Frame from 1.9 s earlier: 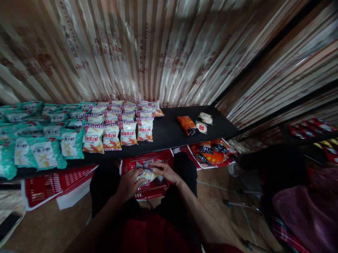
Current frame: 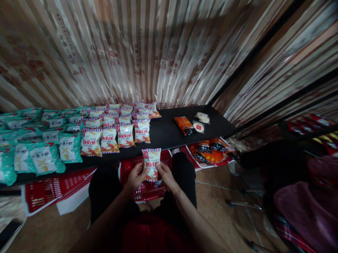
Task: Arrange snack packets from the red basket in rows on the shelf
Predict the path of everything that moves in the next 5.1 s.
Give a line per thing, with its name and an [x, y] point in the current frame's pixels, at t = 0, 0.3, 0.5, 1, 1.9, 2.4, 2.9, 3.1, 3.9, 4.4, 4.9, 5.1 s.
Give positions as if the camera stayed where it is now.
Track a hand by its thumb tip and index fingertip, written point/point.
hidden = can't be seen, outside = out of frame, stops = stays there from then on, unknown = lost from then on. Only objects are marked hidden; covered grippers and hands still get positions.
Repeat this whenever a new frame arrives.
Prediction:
white snack packet with striped edges: [152, 164] [154, 162] [154, 162] [161, 152] [164, 135] [163, 128] [163, 124] [163, 122] [160, 116] stops
left hand: [149, 169]/[147, 164] [152, 170]/[149, 165] [152, 169]/[151, 165] [156, 159]/[155, 153] [160, 145]/[160, 139] [160, 135]/[158, 131] [162, 130]/[160, 127] [162, 129]/[160, 126] [161, 124]/[157, 121] stops
right hand: [156, 163]/[151, 165] [158, 161]/[153, 163] [162, 161]/[156, 163] [165, 160]/[161, 155] [167, 140]/[167, 136] [166, 133]/[165, 131] [165, 128]/[164, 127] [165, 127]/[164, 125] [163, 120]/[162, 119] [162, 121]/[164, 116] stops

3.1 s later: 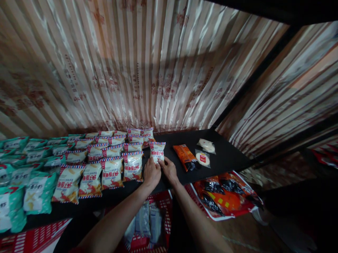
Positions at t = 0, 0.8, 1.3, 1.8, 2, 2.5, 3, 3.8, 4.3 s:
white snack packet with striped edges: [157, 153] [154, 145] [153, 146] [154, 146] [153, 145] [151, 143] [149, 144] stops
left hand: [156, 164]/[154, 158] [155, 157]/[151, 151] [154, 157]/[150, 151] [153, 156]/[151, 151] [153, 155]/[151, 151] [152, 155]/[149, 150] [155, 158]/[151, 151] [156, 164]/[156, 156] [157, 187]/[159, 178]
right hand: [160, 160]/[159, 157] [158, 151]/[157, 149] [156, 151]/[159, 145] [157, 151]/[160, 145] [157, 150]/[159, 145] [155, 149]/[157, 143] [153, 150]/[153, 145] [158, 155]/[159, 151] [159, 176]/[157, 169]

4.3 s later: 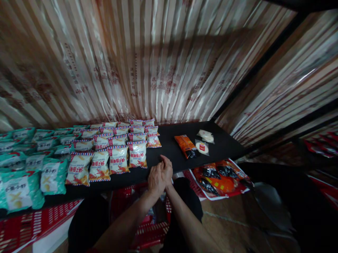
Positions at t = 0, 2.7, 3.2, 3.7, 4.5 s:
white snack packet with striped edges: hidden [133, 205] [136, 212] [138, 219] [140, 220]
left hand: [161, 172]/[162, 164] [131, 210]/[132, 211] [136, 206]/[136, 211] unknown
right hand: [162, 163]/[160, 156] [136, 203]/[137, 205] unknown

